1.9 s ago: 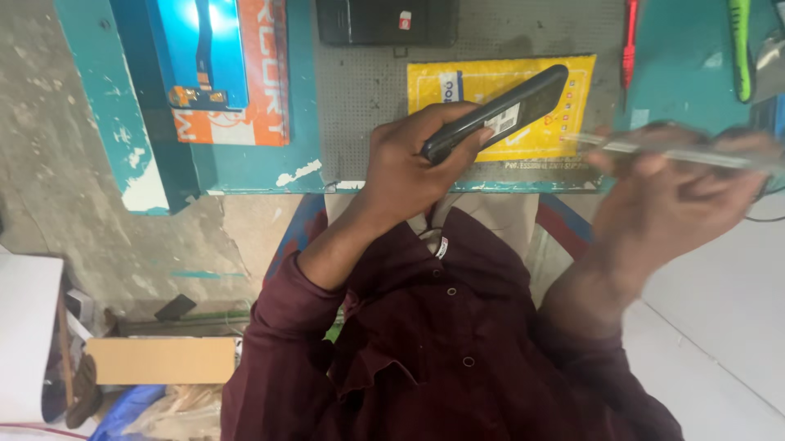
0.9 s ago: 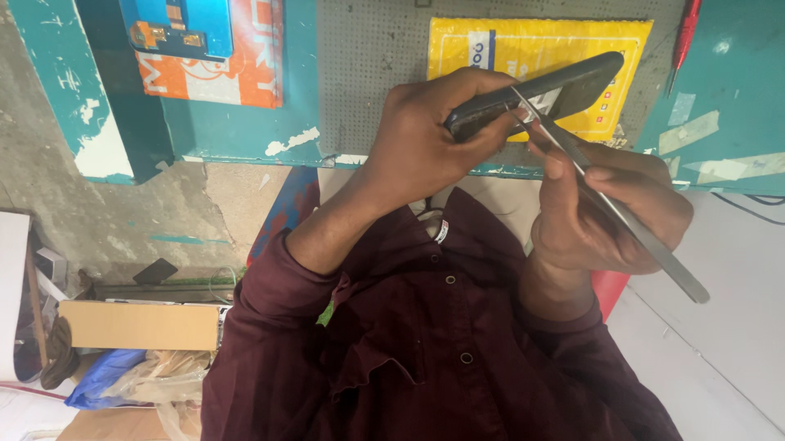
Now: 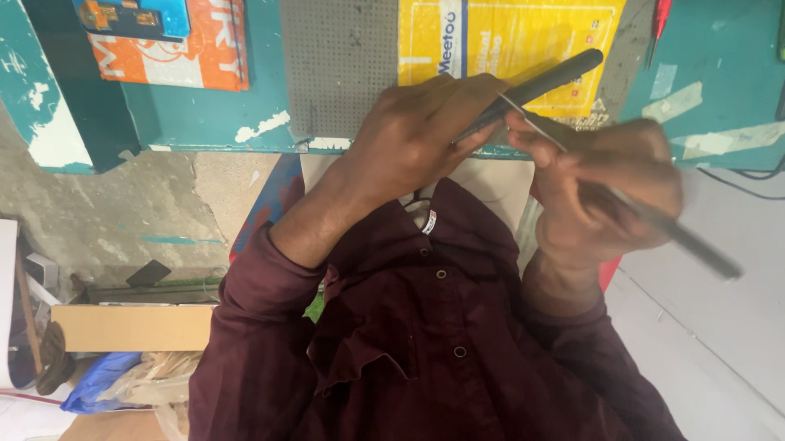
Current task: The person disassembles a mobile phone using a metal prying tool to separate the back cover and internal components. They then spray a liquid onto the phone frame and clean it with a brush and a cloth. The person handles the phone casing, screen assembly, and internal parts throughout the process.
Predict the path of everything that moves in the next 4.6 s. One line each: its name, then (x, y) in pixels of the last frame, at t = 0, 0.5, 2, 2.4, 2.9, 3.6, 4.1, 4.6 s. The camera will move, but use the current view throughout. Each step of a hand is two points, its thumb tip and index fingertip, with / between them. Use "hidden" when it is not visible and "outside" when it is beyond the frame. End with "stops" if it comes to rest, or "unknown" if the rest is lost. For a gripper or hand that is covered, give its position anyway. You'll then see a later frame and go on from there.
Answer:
metal tweezers: (621, 189) (650, 159) (576, 210) (609, 202) (608, 198) (621, 188) (684, 159) (655, 189)
left hand: (498, 130)/(492, 82) (506, 137)/(500, 88) (490, 135)/(497, 93) (486, 129)/(492, 89) (487, 126)/(494, 87) (491, 130)/(499, 90) (493, 135)/(500, 95) (482, 128)/(487, 89)
right hand: (537, 135)/(565, 143) (563, 123)/(595, 134) (537, 180)/(562, 198) (573, 175)/(607, 189) (576, 161)/(605, 176) (572, 146)/(600, 165) (596, 126)/(626, 136) (622, 158)/(649, 175)

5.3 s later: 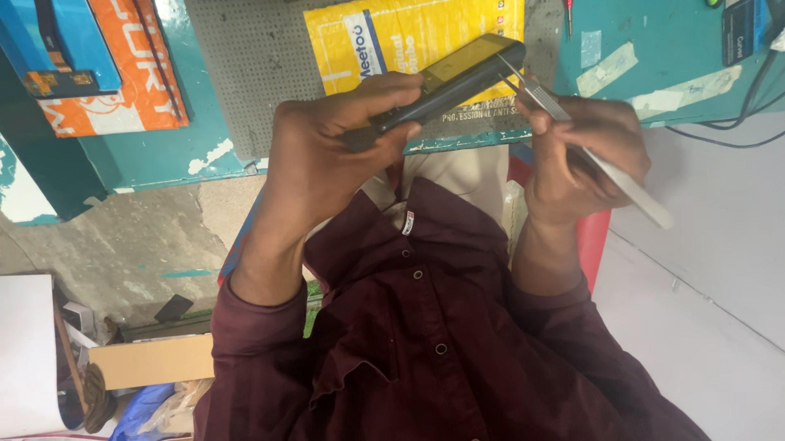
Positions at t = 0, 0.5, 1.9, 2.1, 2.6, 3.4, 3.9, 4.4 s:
dark keypad phone front casing: (438, 91) (435, 92) (465, 84) (462, 89) (485, 105) (405, 49) (401, 67) (401, 72)
black phone back frame: hidden hidden hidden hidden hidden (420, 49) (421, 67) (418, 72)
metal tweezers: (586, 145) (642, 90) (637, 40) stops
left hand: (411, 127)/(410, 87) (410, 122)/(408, 88) (422, 165)/(412, 128) (420, 162)/(410, 128) (449, 184)/(416, 108) (419, 107)/(412, 45) (402, 102)/(419, 66) (407, 103)/(427, 77)
right hand: (537, 107)/(568, 123) (555, 70)/(588, 74) (489, 84)/(547, 2) (490, 89)/(541, 10) (522, 135)/(566, 34) (436, 142)/(471, 68) (408, 149)/(427, 105) (426, 143)/(440, 102)

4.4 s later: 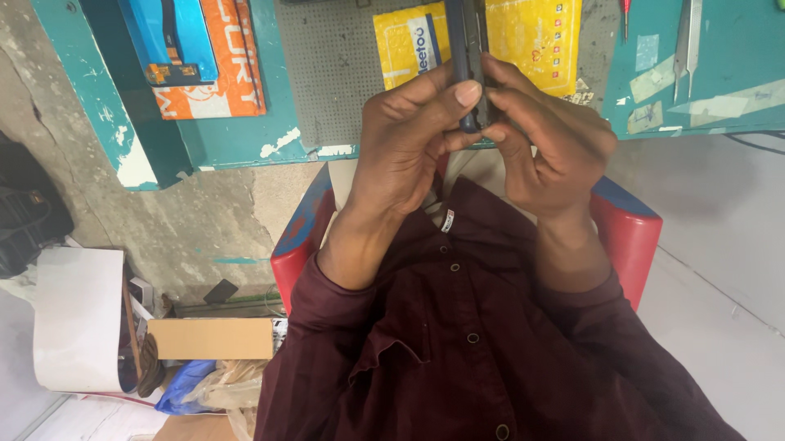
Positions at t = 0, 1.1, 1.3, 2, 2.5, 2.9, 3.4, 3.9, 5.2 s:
dark keypad phone front casing: (461, 59) (482, 82) (482, 81) (454, 53) (487, 44) (476, 44) (471, 44) (468, 41) (471, 59)
black phone back frame: (477, 59) hidden hidden (474, 70) (487, 65) (476, 55) (471, 63) (464, 59) (469, 75)
blue circuit board with screen: hidden hidden hidden hidden (486, 71) (474, 62) (466, 71) (456, 65) hidden
left hand: (464, 88)/(485, 66) (491, 152)/(502, 73) (478, 140)/(502, 69) (452, 110)/outside (440, 58)/outside (432, 29)/outside (437, 34)/outside (433, 49)/outside (428, 78)/(439, 37)
right hand: (481, 124)/(497, 88) (507, 102)/(506, 94) (507, 103)/(509, 96) (486, 96)/(536, 17) (495, 65)/(514, 22) (484, 61)/(506, 29) (473, 49)/outside (469, 48)/outside (495, 60)/(514, 19)

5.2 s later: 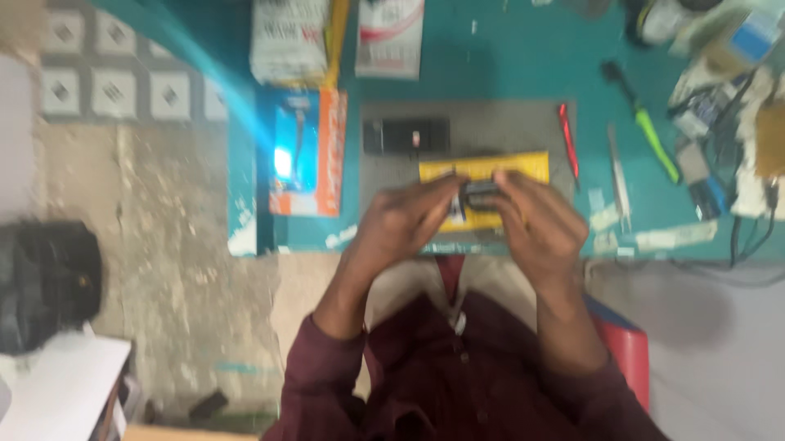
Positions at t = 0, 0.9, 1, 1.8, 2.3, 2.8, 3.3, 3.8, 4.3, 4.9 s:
dark keypad phone front casing: (478, 192) (478, 200) (479, 200) (490, 196) (489, 192) (494, 192) (507, 190) (508, 187) (510, 188) (480, 168)
black phone back frame: (477, 201) (476, 213) (476, 213) (488, 211) (488, 209) (489, 208) (499, 204) (499, 205) (499, 205) (518, 187)
blue circuit board with screen: hidden hidden hidden hidden hidden hidden hidden (506, 206) (506, 206) (480, 170)
left hand: (451, 201)/(459, 179) (461, 215)/(470, 198) (464, 216)/(465, 206) (461, 211)/(465, 199) (463, 207)/(470, 175) (470, 203)/(476, 181) (480, 203)/(483, 174) (491, 192)/(485, 166) (489, 186)/(489, 158) (449, 144)/(438, 124)
right hand: (493, 195)/(503, 173) (496, 201)/(489, 198) (497, 201)/(488, 200) (506, 205)/(507, 198) (502, 200)/(508, 195) (505, 202)/(514, 210) (520, 193)/(539, 201) (535, 192)/(524, 186) (536, 193)/(522, 181) (541, 162)/(534, 137)

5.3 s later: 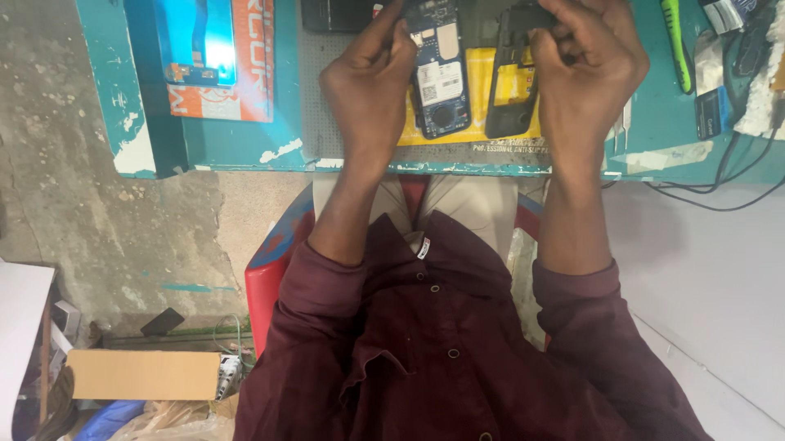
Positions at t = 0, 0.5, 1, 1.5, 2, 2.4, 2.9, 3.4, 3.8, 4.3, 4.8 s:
dark keypad phone front casing: (437, 66) (427, 70) (435, 78) (449, 90) (516, 54) (464, 72) (423, 90) (406, 89) stops
black phone back frame: (515, 71) (568, 73) (527, 74) (519, 71) stops
blue circuit board with screen: (438, 67) (428, 71) (437, 79) (449, 92) (513, 61) (464, 72) (425, 91) (407, 91) stops
metal tweezers: (623, 125) (623, 125) (623, 125) (623, 125) (623, 125) (623, 125) (623, 125) hidden hidden hidden (553, 129)
left hand: (407, 30)/outside (404, 45)/(381, 14) (407, 48)/(390, 18) (434, 63)/(421, 26) (444, 51)/(430, 9) (433, 72)/(428, 32) (417, 85)/(433, 66) (389, 74)/(410, 58) (387, 70)/(406, 64) (383, 71)/(405, 65) (397, 85)/(408, 67)
right hand: (540, 37)/(548, 1) (580, 5)/(576, 18) (555, 32)/(550, 36) (541, 35)/(541, 37) (539, 61)/(568, 37) (482, 110)/(523, 65) (468, 123)/(472, 102) (571, 61)/(592, 41) (607, 56)/(633, 86) (629, 115)/(644, 103) (503, 131)/(559, 127)

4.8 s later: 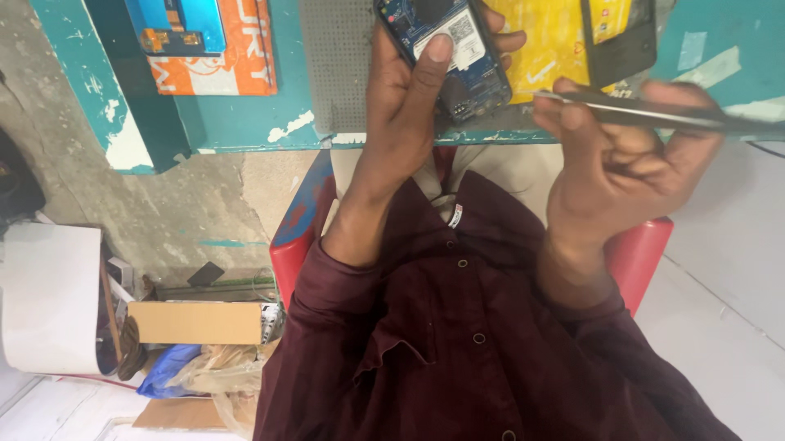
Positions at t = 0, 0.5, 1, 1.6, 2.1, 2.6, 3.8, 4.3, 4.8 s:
dark keypad phone front casing: (443, 47) (441, 56) (446, 60) (450, 80) (462, 77) (461, 76) (453, 70) (468, 57) (457, 51)
blue circuit board with screen: (446, 47) (444, 56) (452, 64) (456, 81) (468, 83) (466, 81) (409, 99) (434, 97) (428, 91)
metal tweezers: (669, 115) (602, 132) (603, 126) (612, 123) (662, 73) (609, 58) (756, 59) (746, 54) (746, 54)
left hand: (439, 44)/(451, 14) (440, 58)/(457, 22) (458, 82)/(440, 32) (463, 97)/(444, 46) (469, 104)/(463, 51) (468, 91)/(468, 20) (408, 116)/outside (441, 126)/outside (328, 73)/outside
right hand: (578, 96)/(658, 91) (526, 83)/(582, 92) (539, 77)/(594, 91) (546, 75)/(596, 88) (565, 55)/(613, 48) (561, 48)/(574, 37) (755, 52)/(737, 47) (533, 182)/(582, 140) (480, 138)/(487, 128)

